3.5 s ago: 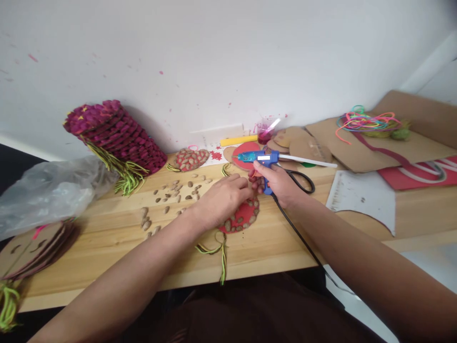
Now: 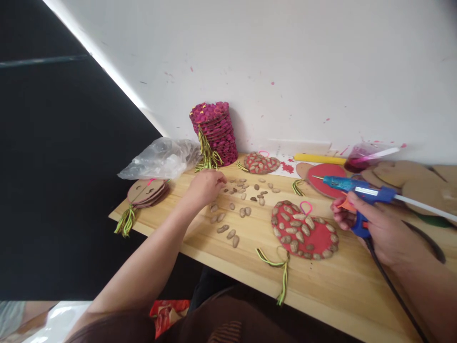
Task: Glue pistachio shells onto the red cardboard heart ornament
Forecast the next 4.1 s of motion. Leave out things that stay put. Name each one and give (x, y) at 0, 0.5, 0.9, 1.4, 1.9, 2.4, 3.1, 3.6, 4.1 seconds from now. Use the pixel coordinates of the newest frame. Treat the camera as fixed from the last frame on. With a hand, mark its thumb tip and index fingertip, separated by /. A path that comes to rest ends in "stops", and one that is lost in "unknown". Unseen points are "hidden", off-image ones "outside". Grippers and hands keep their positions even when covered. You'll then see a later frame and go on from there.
left hand: (223, 183)/(225, 184) (242, 177)/(246, 180) (240, 184)/(243, 184) (243, 181)/(245, 183) (244, 183)/(245, 185) (243, 183)/(244, 186) (257, 182)/(252, 181) (322, 227)/(320, 229) (331, 231)/(333, 230)

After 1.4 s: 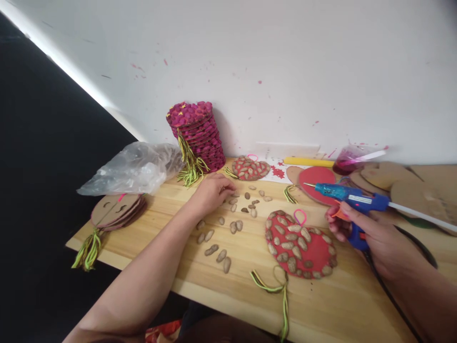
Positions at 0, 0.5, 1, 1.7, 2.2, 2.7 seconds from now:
left hand: (232, 190)/(235, 192) (233, 193)/(235, 194) (232, 193)/(233, 195) (248, 195)/(243, 192) (322, 244)/(318, 244) (330, 246)/(331, 242)
right hand: (338, 204)/(333, 213) (336, 205)/(332, 214) (337, 206)/(333, 214) (338, 204)/(333, 215) (340, 203)/(336, 214) (340, 203)/(344, 214)

